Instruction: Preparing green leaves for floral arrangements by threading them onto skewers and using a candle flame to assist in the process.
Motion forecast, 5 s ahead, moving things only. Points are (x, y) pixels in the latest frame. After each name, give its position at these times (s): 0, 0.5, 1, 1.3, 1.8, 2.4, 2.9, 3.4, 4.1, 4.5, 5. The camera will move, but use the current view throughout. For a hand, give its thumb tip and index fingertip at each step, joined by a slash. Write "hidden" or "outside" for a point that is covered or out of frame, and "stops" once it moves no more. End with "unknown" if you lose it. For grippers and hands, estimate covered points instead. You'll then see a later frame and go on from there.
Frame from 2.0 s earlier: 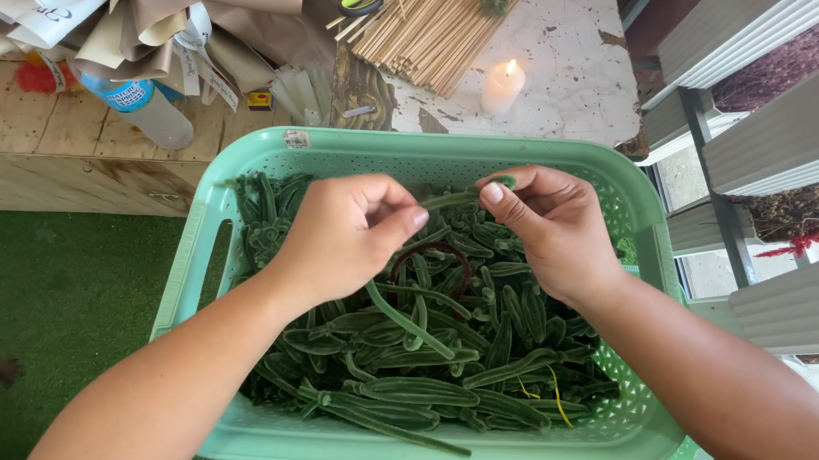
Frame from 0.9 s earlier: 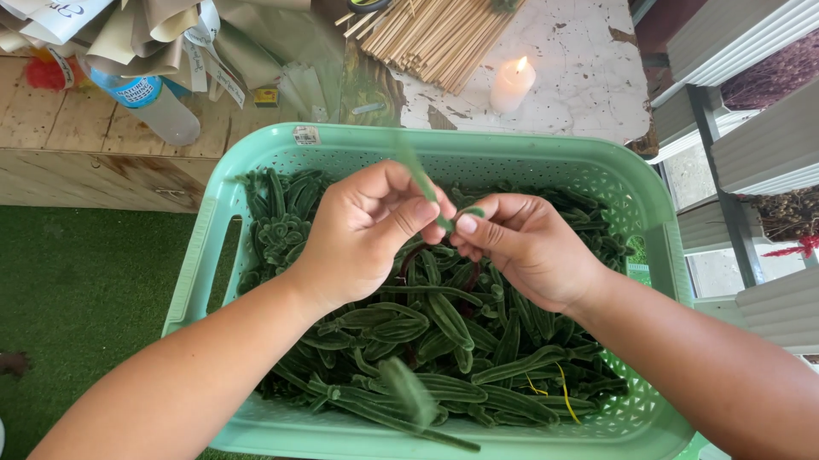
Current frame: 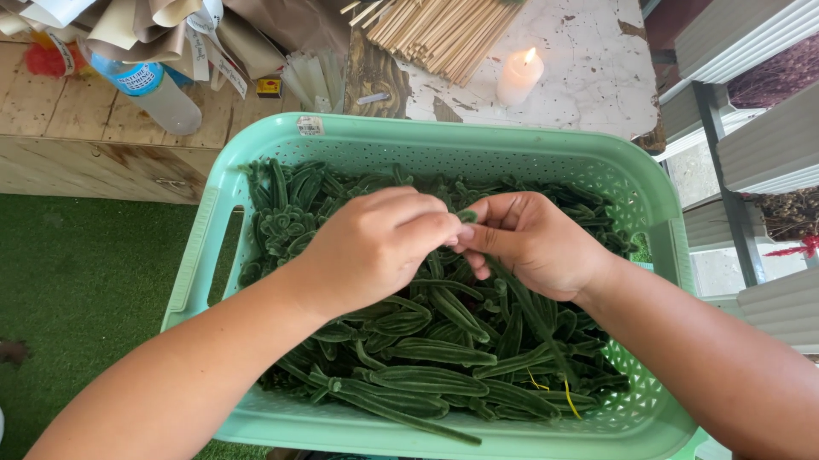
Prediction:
green pipe cleaner: (484, 249) (465, 222) (466, 211) (468, 228) (471, 215) (473, 217) (431, 186) (454, 217) (471, 256) (469, 231) (466, 231)
left hand: (439, 218)/(456, 240) (444, 217)/(444, 227) (456, 227)/(458, 203) (448, 232)/(451, 233) (447, 209)/(456, 235) (461, 237)/(478, 244) (432, 185)/(418, 151) (451, 204)/(436, 189) (428, 229)/(427, 254) (447, 232)/(438, 223) (452, 236)/(442, 241)
right hand: (456, 233)/(453, 239) (469, 234)/(472, 243) (476, 219)/(481, 233) (465, 239)/(470, 252) (481, 224)/(476, 233) (497, 204)/(485, 195) (476, 221)/(474, 209) (461, 242)/(451, 222) (466, 229)/(452, 230) (472, 223)/(473, 228) (469, 239)/(468, 231)

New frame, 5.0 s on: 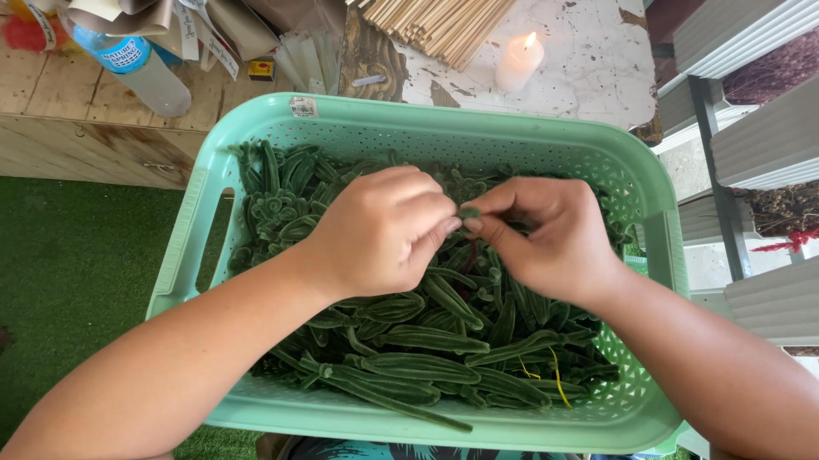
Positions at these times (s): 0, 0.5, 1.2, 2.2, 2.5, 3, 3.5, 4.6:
green pipe cleaner: (467, 215) (476, 211) (466, 206) (448, 203) (465, 219) (457, 218) (465, 214) (464, 222)
left hand: (453, 219)/(442, 223) (452, 206)/(455, 201) (453, 216)/(461, 220) (438, 189)/(439, 183) (437, 203)/(459, 204) (449, 227)/(428, 235) (447, 207)/(436, 207) (437, 209)/(450, 214)
right hand: (469, 223)/(468, 215) (482, 218)/(485, 209) (471, 210)/(463, 182) (453, 236)/(453, 219) (467, 230)/(465, 223) (465, 233)/(456, 218) (475, 209)/(473, 211) (472, 227)/(487, 187)

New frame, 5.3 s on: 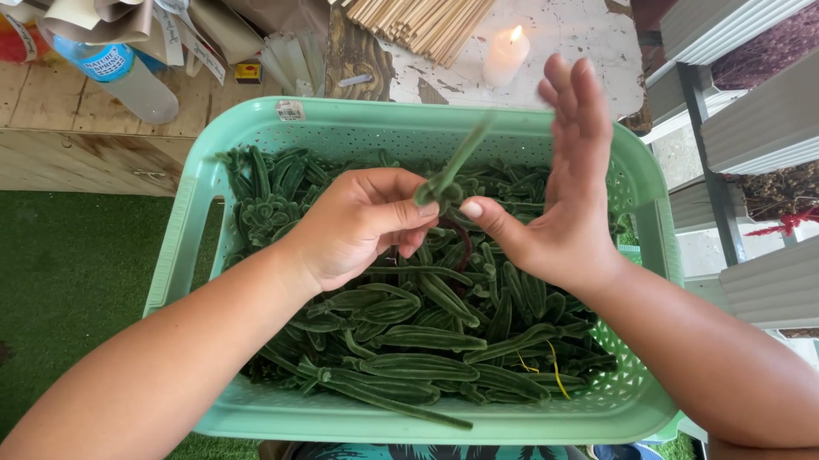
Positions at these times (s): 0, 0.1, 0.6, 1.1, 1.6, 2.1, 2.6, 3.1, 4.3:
green pipe cleaner: (444, 192) (450, 195) (438, 211) (450, 201) (442, 211) (449, 206) (450, 203) (451, 199) (450, 194)
left hand: (432, 213)/(432, 213) (442, 218)/(445, 214) (443, 210)/(441, 196) (425, 204)/(451, 177) (418, 204)/(434, 202) (438, 210)/(427, 196) (436, 219)/(441, 221) (433, 203)/(436, 192) (425, 196)/(447, 167)
right hand: (471, 205)/(585, 75) (470, 213)/(473, 137) (437, 230)/(447, 239) (457, 209)/(453, 213) (463, 205)/(442, 216) (458, 208)/(464, 215) (455, 208)/(451, 205) (455, 205)/(461, 221) (449, 207)/(454, 218)

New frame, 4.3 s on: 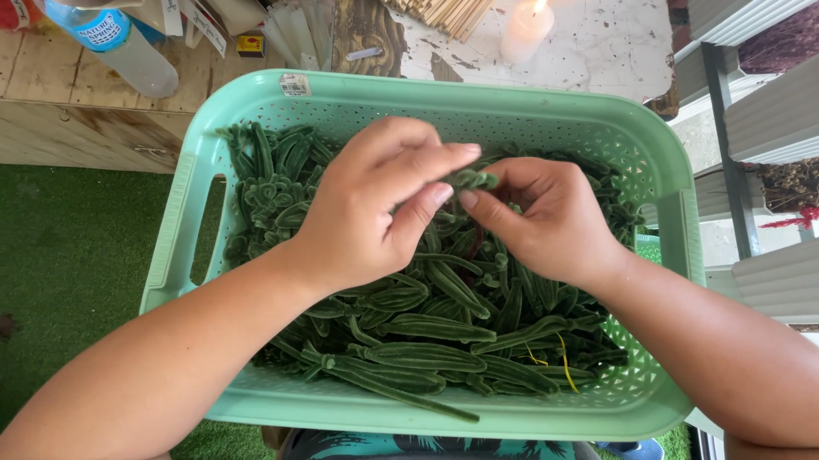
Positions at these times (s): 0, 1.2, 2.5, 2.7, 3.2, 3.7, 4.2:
green pipe cleaner: (468, 181) (458, 194) hidden hidden hidden hidden hidden
curved dark red pipe cleaner: hidden hidden (444, 202) (444, 202) (448, 211) (492, 168) hidden
left hand: (444, 183)/(470, 152) (449, 197)/(452, 194) unknown
right hand: (466, 195)/(470, 207) (459, 234)/(467, 248) (486, 299)/(459, 251) (490, 260)/(468, 211) (486, 214)/(476, 211) (531, 178)/(524, 159) (474, 212)/(459, 188)

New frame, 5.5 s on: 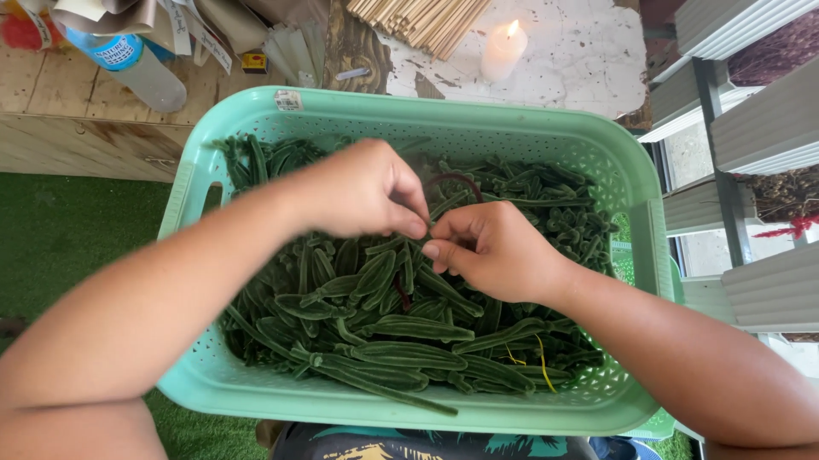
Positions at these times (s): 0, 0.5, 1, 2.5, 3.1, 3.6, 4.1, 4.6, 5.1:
green pipe cleaner leaf: (427, 234) (445, 156) (445, 187) (464, 128) (468, 122) (473, 116) (476, 113) (483, 106) (474, 100)
wooden skewer: hidden hidden hidden (541, 239) (541, 234) (537, 232) (500, 226) (494, 209) (494, 209)
short translucent glue stick: (352, 73) (352, 73) (352, 73) (500, 16) (502, 25) (503, 23) (505, 25) (502, 25) (491, 30)
left hand: (429, 219)/(436, 215) (372, 17)/(371, 18) (383, 32)/(393, 51) (496, 19)/(509, 12) (495, 25)/(506, 9) (494, 22)/(502, 11) (496, 23)/(502, 13) (492, 24)/(499, 13) (473, 33)/(466, 16)
right hand: (434, 246)/(429, 257) (458, 200)/(456, 181) (486, 184)/(483, 174) (474, 154)/(477, 172) (477, 147)/(479, 164) (481, 142)/(482, 160) (482, 140)/(480, 156) (499, 134)/(494, 146) (501, 127)/(498, 137)

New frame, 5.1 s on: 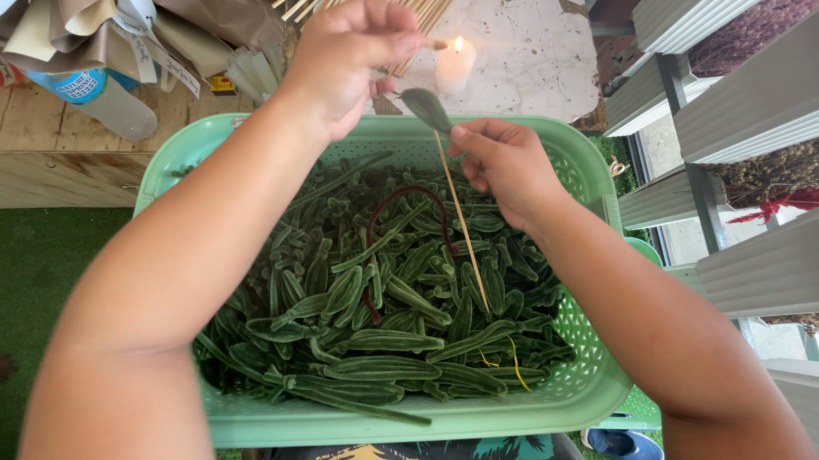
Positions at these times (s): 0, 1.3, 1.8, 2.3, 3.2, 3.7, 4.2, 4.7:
green pipe cleaner leaf: (426, 110) (408, 206) (421, 191) (425, 191) (423, 191) (477, 154) (481, 152) (441, 201)
short translucent glue stick: (430, 43) (382, 229) (369, 204) (374, 215) (370, 208) (367, 191) (382, 193) (379, 180)
left hand: (416, 46)/(407, 31) (385, 231)/(390, 209) (374, 199)/(368, 197) (375, 218)/(378, 221) (366, 204)/(371, 203) (365, 195)/(367, 184) (375, 181)/(378, 187) (374, 193)/(366, 178)
right hand: (454, 134)/(453, 143) (422, 185)/(403, 201) (436, 170)/(434, 172) (439, 169)/(438, 169) (441, 171)/(438, 168) (486, 130)/(483, 125) (485, 122)/(495, 120) (433, 172)/(450, 164)

